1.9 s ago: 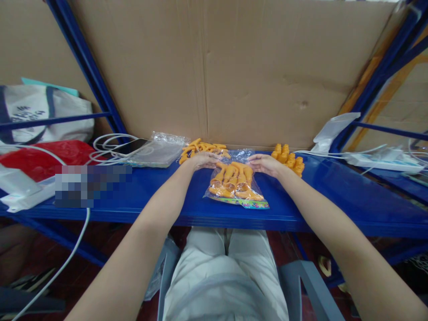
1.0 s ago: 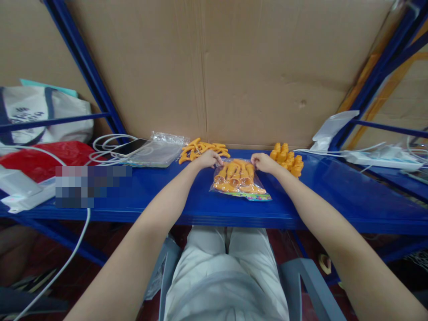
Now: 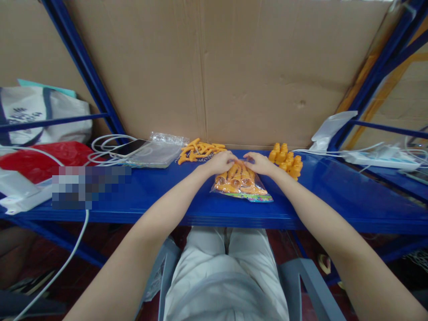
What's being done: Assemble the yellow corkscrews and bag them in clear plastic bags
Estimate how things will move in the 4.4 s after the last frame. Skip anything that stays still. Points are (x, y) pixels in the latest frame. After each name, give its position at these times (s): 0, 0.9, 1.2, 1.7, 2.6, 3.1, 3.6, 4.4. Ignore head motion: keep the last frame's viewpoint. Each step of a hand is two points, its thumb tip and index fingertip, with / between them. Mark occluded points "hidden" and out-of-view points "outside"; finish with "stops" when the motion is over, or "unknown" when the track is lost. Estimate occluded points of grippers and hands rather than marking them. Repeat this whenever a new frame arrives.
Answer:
clear plastic bag of yellow corkscrews: (239, 181) (230, 178) (229, 179) stops
left hand: (231, 162)/(239, 163) (238, 163)/(235, 170) (237, 164)/(237, 169) (240, 163)/(243, 168) (236, 159)/(239, 161) (243, 160)/(242, 154) (254, 179)/(250, 158) (252, 185)/(253, 155)
right hand: (243, 163)/(241, 159) (240, 164)/(245, 167) (237, 162)/(239, 166) (239, 158)/(238, 163) (234, 168)/(237, 167) (234, 171)/(237, 165) (236, 170)/(234, 164) (234, 167)/(231, 160)

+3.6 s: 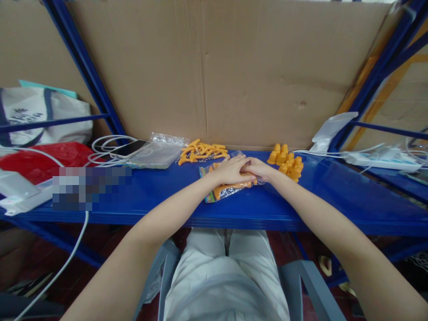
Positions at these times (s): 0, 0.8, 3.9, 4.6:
clear plastic bag of yellow corkscrews: (231, 183) (229, 183) (345, 169) (345, 169)
left hand: (254, 180)/(250, 159) (252, 186)/(253, 156) (220, 164)/(223, 158) unknown
right hand: (236, 171)/(234, 165) (235, 168)/(232, 161) (311, 145)/(309, 144) (271, 157)/(276, 164)

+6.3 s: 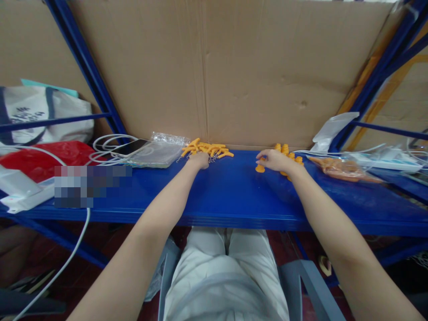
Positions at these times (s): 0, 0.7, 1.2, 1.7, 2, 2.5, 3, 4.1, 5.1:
yellow T-handle corkscrew: hidden hidden (216, 157) (214, 160) (221, 163) (220, 165) (224, 166) (227, 165) (230, 163)
yellow corkscrew sleeve: (261, 166) (259, 166) (259, 167) (258, 166) (257, 166) (252, 165) (252, 165) stops
left hand: (204, 164)/(206, 159) (207, 153)/(209, 151) (214, 158)/(219, 156) (212, 162)/(217, 161) (221, 163)/(228, 164) (218, 167)/(215, 165) (218, 169)/(222, 169) (222, 167)/(225, 168) (226, 166)/(230, 164)
right hand: (257, 161)/(253, 161) (255, 165)/(252, 163) (255, 165)/(251, 164) (254, 165)/(251, 163) (252, 164)/(249, 159) (246, 165)/(244, 156) (250, 169)/(251, 167) (255, 164)/(248, 161) (252, 164)/(245, 160)

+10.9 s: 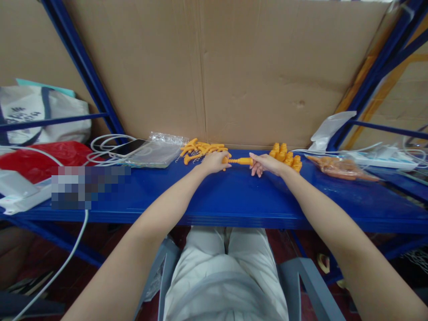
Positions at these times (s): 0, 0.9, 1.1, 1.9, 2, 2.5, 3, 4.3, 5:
yellow T-handle corkscrew: (230, 160) (230, 160) (230, 161) (231, 158) (232, 156) (255, 149) stops
yellow corkscrew sleeve: (245, 161) (245, 161) (245, 161) (246, 159) (249, 157) (266, 150) (262, 160) stops
left hand: (229, 166)/(229, 158) (229, 166)/(229, 158) (229, 166)/(230, 158) (229, 162)/(228, 146) (227, 160)/(226, 147) (219, 163)/(215, 154) (208, 160)/(211, 154) (218, 162)/(215, 160) (213, 158)/(213, 159)
right hand: (245, 151)/(250, 167) (244, 163)/(247, 162) (244, 162)/(247, 162) (246, 159)/(247, 161) (248, 157)/(250, 160) (261, 152)/(263, 148) (258, 159)/(259, 159) (263, 159)/(262, 158) (278, 159)/(283, 155)

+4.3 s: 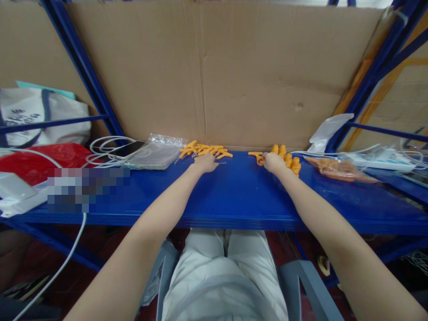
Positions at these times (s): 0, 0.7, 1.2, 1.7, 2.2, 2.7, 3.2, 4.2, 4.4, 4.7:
yellow T-handle corkscrew: (213, 161) (210, 159) (218, 161) (213, 161) (227, 165) (231, 166) (231, 166) (224, 171) (225, 171) (230, 166)
left hand: (218, 164)/(215, 162) (212, 160)/(213, 160) (220, 164)/(220, 164) (212, 163)/(212, 160) (229, 165)/(229, 166) (234, 166)/(234, 167) (235, 167)/(235, 169) (220, 168)/(222, 168) (222, 168)/(225, 172) (229, 169)/(230, 166)
right hand: (262, 161)/(261, 160) (277, 161)/(282, 157) unknown

